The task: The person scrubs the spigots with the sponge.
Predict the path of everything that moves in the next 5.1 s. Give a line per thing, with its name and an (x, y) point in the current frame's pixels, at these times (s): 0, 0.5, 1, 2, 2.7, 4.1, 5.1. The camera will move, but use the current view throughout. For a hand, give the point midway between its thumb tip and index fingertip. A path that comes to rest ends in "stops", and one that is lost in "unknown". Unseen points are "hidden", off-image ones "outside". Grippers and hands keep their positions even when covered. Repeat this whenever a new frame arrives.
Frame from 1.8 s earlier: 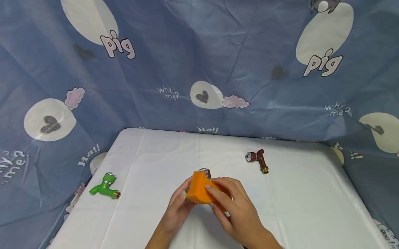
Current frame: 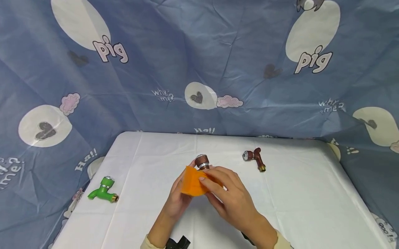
orange sponge: (196, 183) (209, 180) (231, 172) (213, 172) (228, 173) (202, 187) (218, 179)
brown spigot: (203, 164) (196, 176) (198, 177) (202, 188) (202, 181) (193, 170) (190, 172)
left hand: (188, 168) (187, 169) (184, 167) (194, 174) (190, 169) (181, 165) (179, 166)
right hand: (198, 185) (211, 184) (231, 176) (215, 177) (228, 177) (204, 193) (218, 184)

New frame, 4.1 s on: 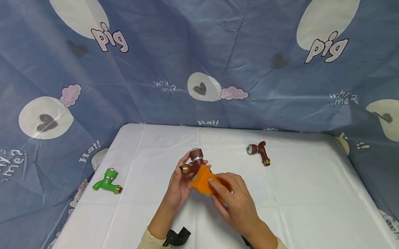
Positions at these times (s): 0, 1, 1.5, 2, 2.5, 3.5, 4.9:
orange sponge: (204, 181) (221, 173) (196, 183) (198, 180) (210, 174) (226, 179) (214, 175)
brown spigot: (195, 164) (193, 166) (192, 162) (192, 163) (193, 168) (202, 167) (200, 176)
left hand: (183, 158) (181, 160) (184, 161) (185, 160) (186, 160) (191, 165) (204, 176)
right hand: (206, 187) (220, 179) (198, 188) (200, 185) (210, 179) (226, 181) (215, 178)

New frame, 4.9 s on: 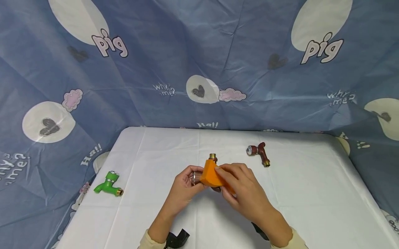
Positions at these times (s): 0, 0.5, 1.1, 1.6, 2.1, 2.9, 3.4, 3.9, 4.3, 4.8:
orange sponge: (213, 176) (215, 189) (219, 194) (238, 175) (230, 172) (226, 180) (226, 191) (228, 188) (212, 183) (220, 186)
brown spigot: (199, 178) (207, 173) (207, 173) (212, 179) (215, 181) (210, 177) (210, 176) (209, 175) (201, 179) (205, 178)
right hand: (214, 179) (217, 189) (222, 195) (235, 176) (227, 171) (222, 181) (225, 191) (228, 191) (214, 187) (221, 188)

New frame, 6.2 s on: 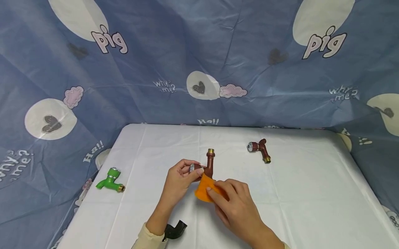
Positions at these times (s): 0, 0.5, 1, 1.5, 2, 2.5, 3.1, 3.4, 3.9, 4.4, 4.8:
orange sponge: (206, 190) (211, 194) (220, 193) (219, 178) (217, 183) (222, 188) (239, 185) (223, 182) (220, 182) (227, 188) (243, 180)
brown spigot: (208, 170) (205, 172) (203, 171) (203, 174) (204, 178) (209, 178) (208, 179) (207, 177) (206, 177) (212, 182) (212, 182)
left hand: (197, 167) (195, 168) (193, 168) (202, 175) (204, 179) (206, 178) (202, 175) (205, 178) (207, 179) (212, 182) (207, 181)
right hand: (207, 196) (211, 201) (220, 199) (220, 184) (219, 186) (225, 193) (240, 190) (227, 186) (222, 187) (229, 192) (241, 182)

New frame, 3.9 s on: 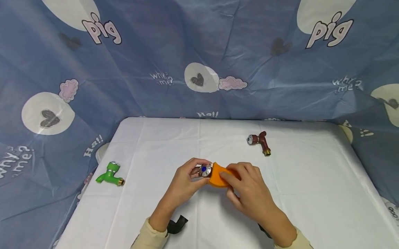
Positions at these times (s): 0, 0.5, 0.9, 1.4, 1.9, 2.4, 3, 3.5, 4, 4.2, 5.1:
orange sponge: (219, 176) (226, 181) (243, 174) (228, 191) (226, 191) (218, 177) (225, 175) (225, 176) (219, 180) (220, 183) (216, 180)
brown spigot: (206, 171) (212, 176) (212, 176) (208, 179) (207, 179) (211, 188) (206, 179) (203, 177) (202, 176) (202, 176) (203, 170)
right hand: (221, 181) (229, 185) (241, 175) (225, 189) (222, 192) (218, 182) (223, 180) (225, 182) (220, 185) (221, 188) (216, 185)

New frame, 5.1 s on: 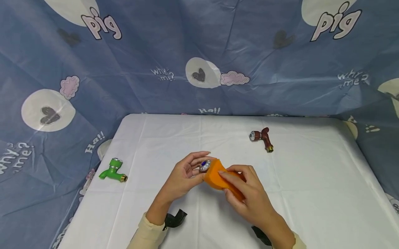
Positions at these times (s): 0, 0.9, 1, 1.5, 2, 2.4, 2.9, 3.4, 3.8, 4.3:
orange sponge: (218, 176) (227, 176) (226, 174) (223, 177) (226, 168) (222, 174) (214, 183) (222, 172) (216, 176) (216, 183)
brown spigot: (205, 167) (208, 173) (208, 171) (208, 169) (211, 173) (208, 167) (204, 165) (203, 171) (204, 169) (203, 167)
right hand: (218, 181) (226, 180) (224, 178) (223, 181) (224, 174) (221, 179) (213, 188) (220, 176) (215, 179) (216, 186)

